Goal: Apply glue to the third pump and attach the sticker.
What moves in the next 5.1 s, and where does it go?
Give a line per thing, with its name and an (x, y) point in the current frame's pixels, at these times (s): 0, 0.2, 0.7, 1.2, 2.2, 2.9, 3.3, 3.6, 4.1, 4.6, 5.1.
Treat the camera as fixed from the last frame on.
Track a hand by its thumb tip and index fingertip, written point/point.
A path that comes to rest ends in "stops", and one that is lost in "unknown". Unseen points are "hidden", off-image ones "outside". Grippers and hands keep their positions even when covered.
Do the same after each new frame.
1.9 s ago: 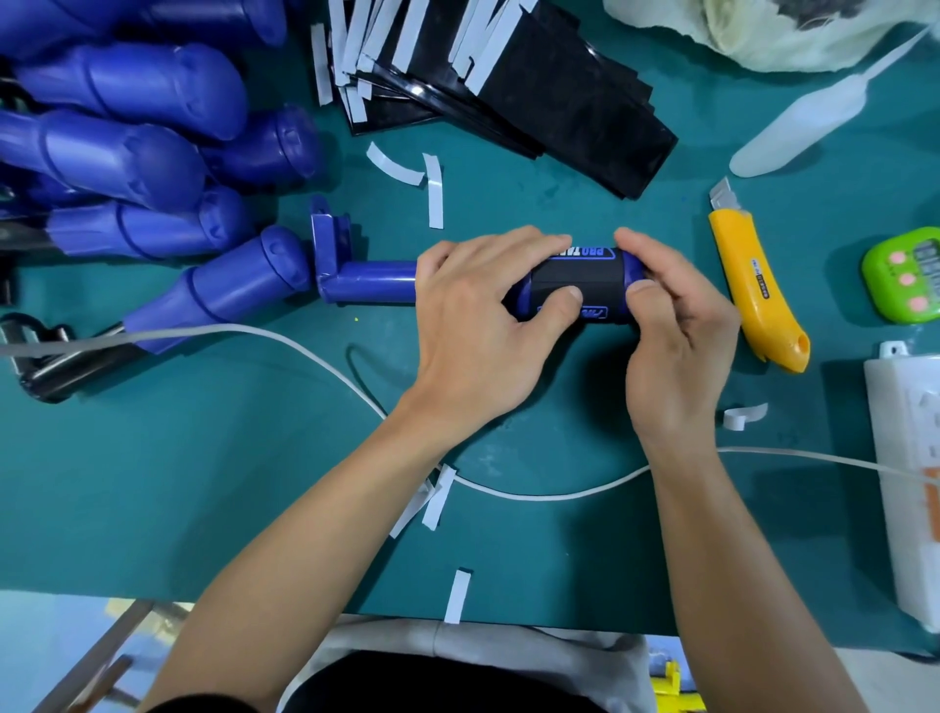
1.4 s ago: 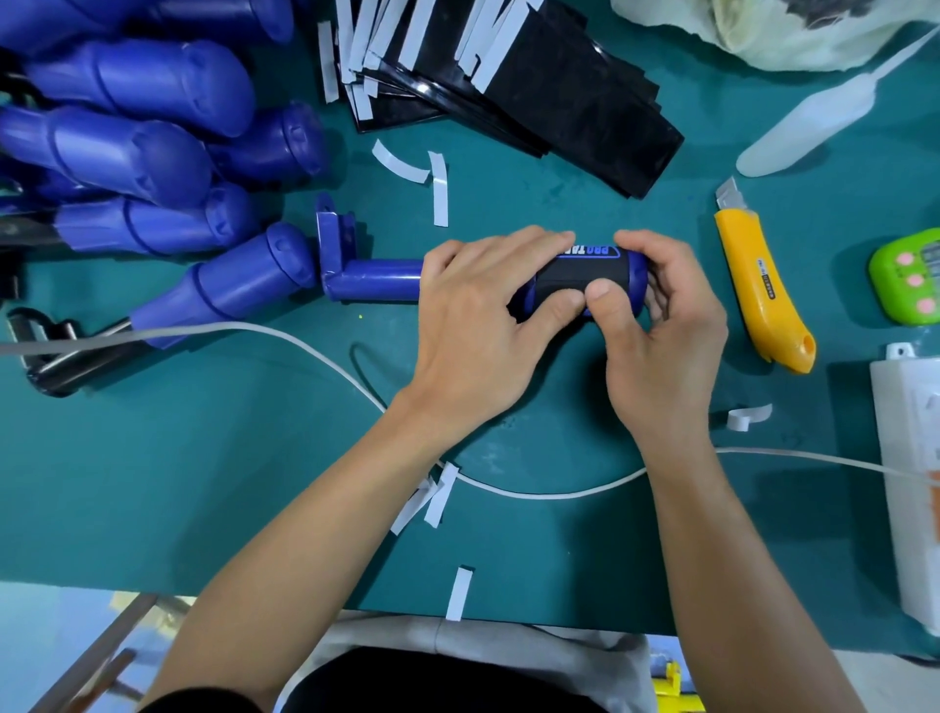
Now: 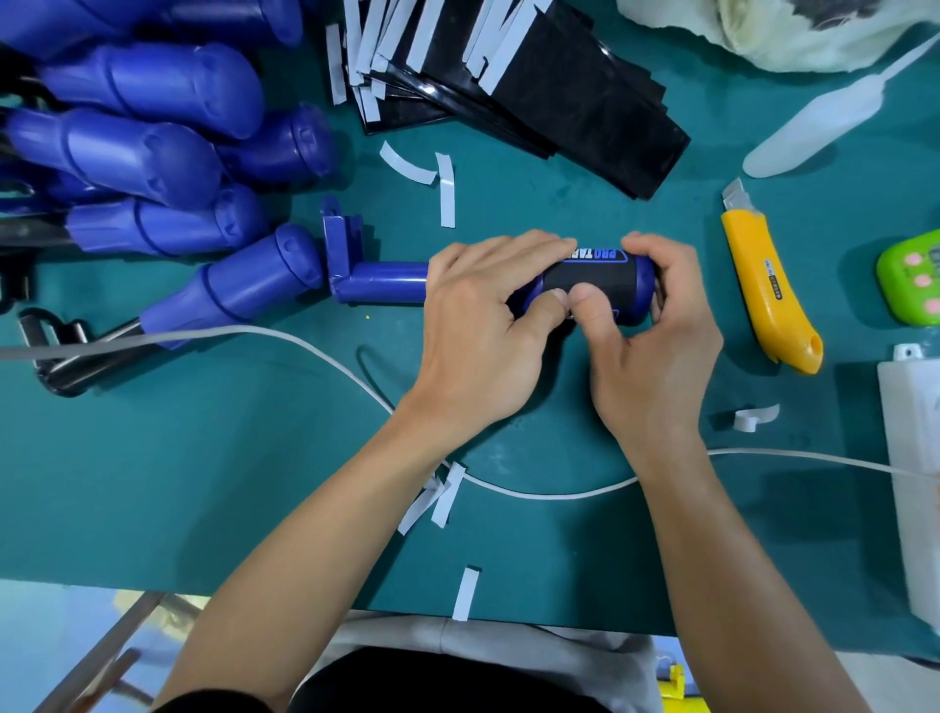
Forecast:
blue pump with black ProTaper label: (499, 284) (499, 286) (500, 285) (501, 286) (501, 289) (561, 281) (591, 347) (569, 360) (575, 366) stops
left hand: (555, 291)/(565, 244) (546, 292)/(565, 245) (521, 277)/(561, 240) (503, 273)/(526, 220) (519, 272)/(532, 227) (544, 345)/(541, 262) (553, 282)/(510, 192) (543, 293)/(518, 211) (559, 290)/(527, 198) (554, 288)/(514, 197) (559, 289)/(519, 198)
right hand: (587, 286)/(622, 246) (595, 288)/(622, 246) (636, 282)/(627, 243) (648, 284)/(628, 246) (626, 282)/(616, 256) (677, 221)/(673, 183) (618, 189)/(562, 190) (562, 230)/(532, 223) (579, 233)/(541, 234) (564, 275)/(531, 228) (548, 315)/(527, 229)

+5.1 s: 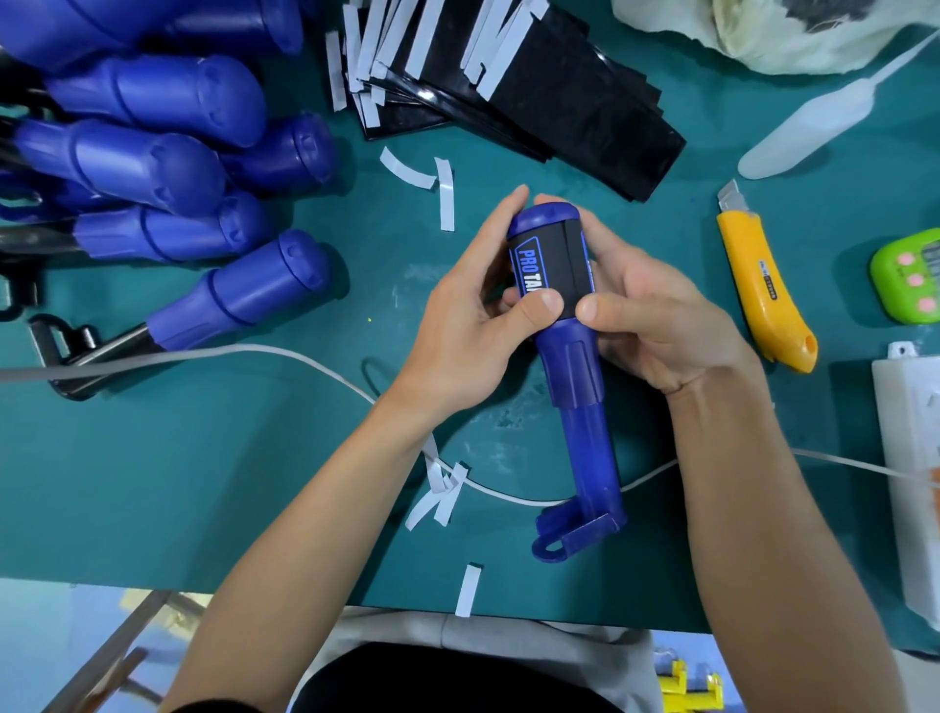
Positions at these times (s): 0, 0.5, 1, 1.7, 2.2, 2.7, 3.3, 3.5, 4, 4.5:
blue pump with black ProTaper label: (571, 370) (580, 382) (582, 383) (580, 386) (563, 360) (578, 289) (607, 267) (623, 254) (622, 255) (610, 214)
translucent needle-tip glue bottle: (812, 125) (812, 125) (812, 125) (812, 125) (812, 125) (812, 125) (812, 125) (812, 125) (836, 130) (584, 291)
left hand: (557, 290)/(517, 200) (567, 306)/(535, 208) (568, 309)/(536, 208) (566, 305)/(539, 209) (533, 287)/(496, 206) (540, 302)/(473, 182) (528, 325)/(493, 260) (520, 317)/(486, 253) (514, 312)/(494, 255) (527, 304)/(495, 253)
right hand: (547, 316)/(526, 230) (573, 237)/(543, 245) (573, 257)/(547, 239) (564, 319)/(535, 241) (538, 335)/(580, 179) (553, 333)/(502, 200) (613, 259)/(612, 200) (816, 161)/(870, 108) (848, 143)/(912, 86) (563, 318)/(608, 286)

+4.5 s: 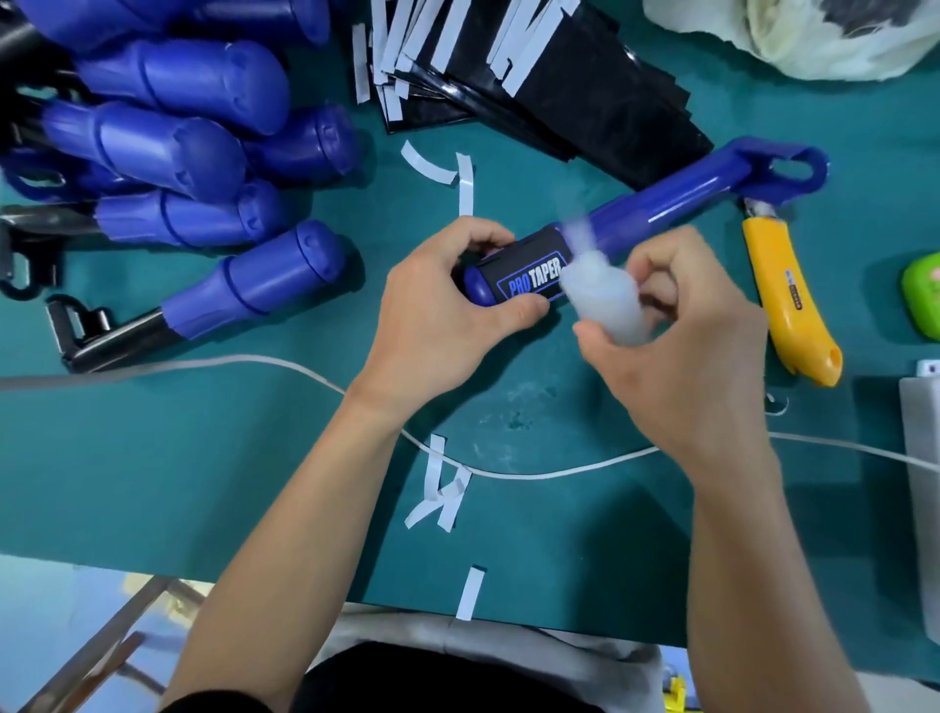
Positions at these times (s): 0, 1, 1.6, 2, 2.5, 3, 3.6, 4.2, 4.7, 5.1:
translucent needle-tip glue bottle: (605, 294) (759, 246) (721, 280) (714, 283) (707, 276) (713, 274) (705, 279) (789, 256) (777, 234) (770, 236)
left hand: (544, 306)/(514, 253) (544, 323)/(531, 247) (543, 326)/(528, 249) (544, 332)/(528, 258) (543, 330)/(528, 260) (546, 330)/(534, 253) (546, 330)/(535, 256) (549, 329)/(538, 255) (543, 320)/(530, 261) (542, 311)/(528, 258)
right hand: (581, 322)/(630, 290) (743, 250)/(757, 235) (724, 258)/(792, 233) (693, 282)/(741, 255) (675, 280)/(734, 247) (703, 266)/(742, 253) (699, 265)/(725, 266) (774, 264)/(804, 243) (790, 237)/(754, 224) (781, 236)/(745, 223)

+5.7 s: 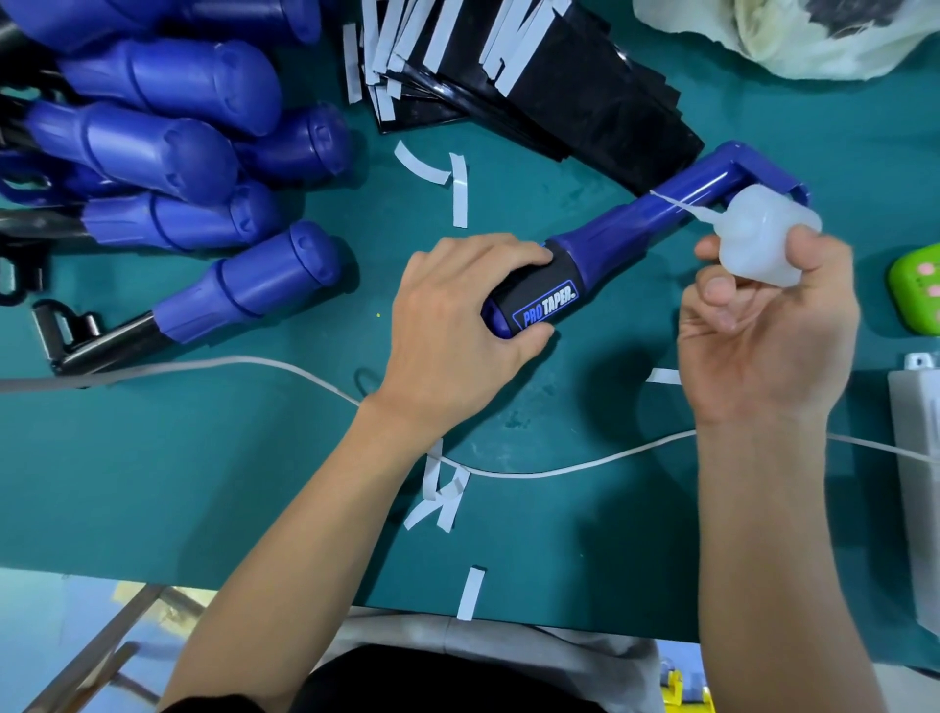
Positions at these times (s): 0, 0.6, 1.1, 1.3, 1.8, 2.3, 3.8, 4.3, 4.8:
translucent needle-tip glue bottle: (762, 234) (763, 239) (702, 274) (690, 280) (671, 283) (673, 284) (742, 249) (748, 247) (740, 244)
left hand: (543, 330)/(537, 262) (531, 345)/(523, 259) (501, 324)/(501, 279) (502, 326)/(502, 280) (505, 322)/(501, 283) (506, 323)/(501, 284) (498, 279)/(511, 269) (501, 282)/(516, 272) (530, 347)/(528, 261)
right hand: (770, 233)/(740, 222) (758, 247)/(731, 241) (681, 267)/(716, 247) (677, 265)/(720, 246) (656, 259)/(696, 233) (659, 258)/(707, 232) (740, 254)/(706, 251) (745, 252)/(706, 251) (702, 263)/(685, 213)

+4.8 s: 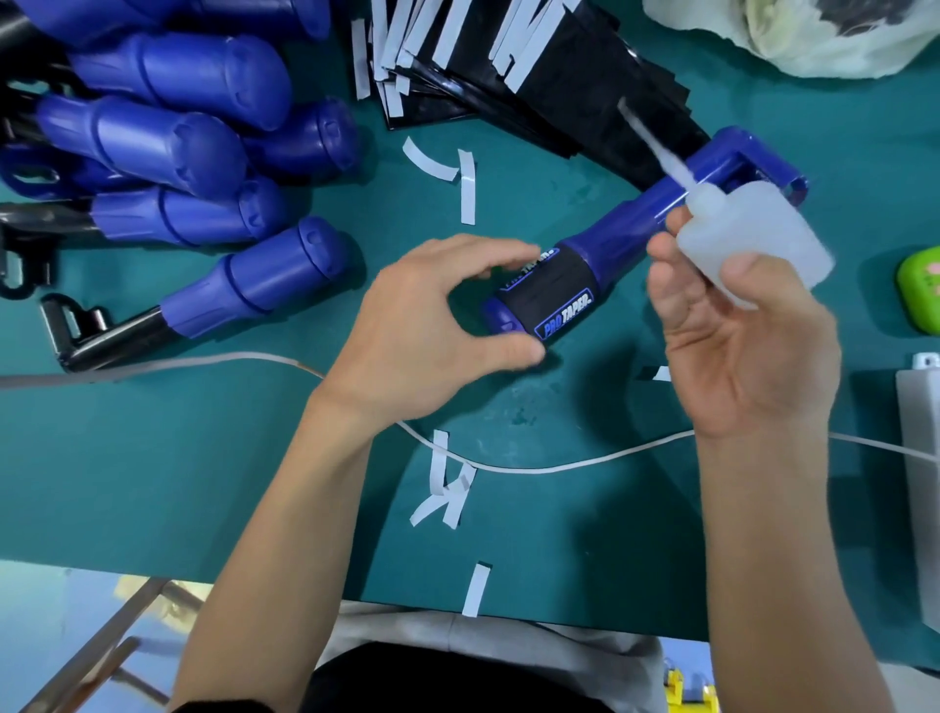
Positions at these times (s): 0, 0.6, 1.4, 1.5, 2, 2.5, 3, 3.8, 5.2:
blue pump with black ProTaper label: (634, 225) (618, 211) (623, 256) (632, 255) (634, 258) (635, 259) (636, 260) (630, 269) (620, 271)
translucent needle-tip glue bottle: (750, 241) (654, 305) (643, 306) stops
left hand: (537, 343)/(536, 257) (484, 318)/(487, 236) (467, 304)/(495, 220) (477, 293)/(502, 222) (486, 283)/(500, 227) (489, 287)/(504, 215) (488, 290)/(516, 222) (513, 306)/(499, 177) (468, 243)/(471, 177)
right hand: (712, 260)/(695, 210) (636, 322)/(652, 293) (670, 275)/(666, 226) (675, 275)/(673, 230) (678, 280)/(669, 233) (680, 282)/(670, 235) (679, 281)/(670, 236) (686, 292)/(676, 246) (683, 289)/(666, 243)

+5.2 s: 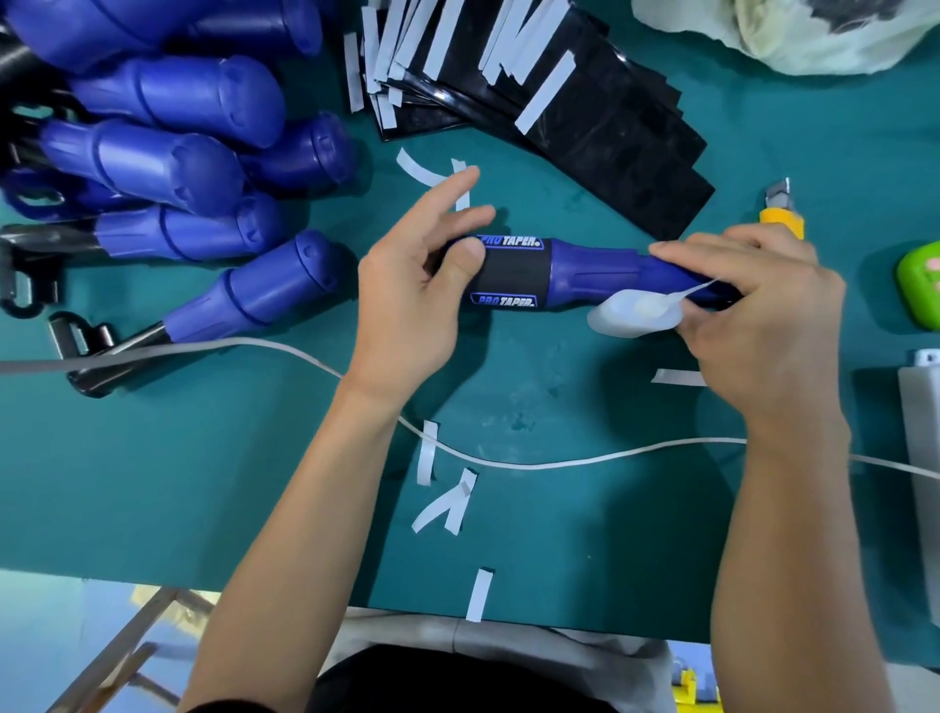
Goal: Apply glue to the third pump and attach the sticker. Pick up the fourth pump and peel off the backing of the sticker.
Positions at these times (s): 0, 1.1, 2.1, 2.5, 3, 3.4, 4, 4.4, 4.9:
blue pump with black ProTaper label: (614, 275) (611, 274) (616, 243) (802, 234) outside outside outside outside hidden
left hand: (463, 251)/(464, 186) (493, 249)/(487, 194) (469, 273)/(467, 187) unknown
right hand: (677, 292)/(660, 246) (678, 297)/(658, 247) (694, 266)/(680, 231) unknown

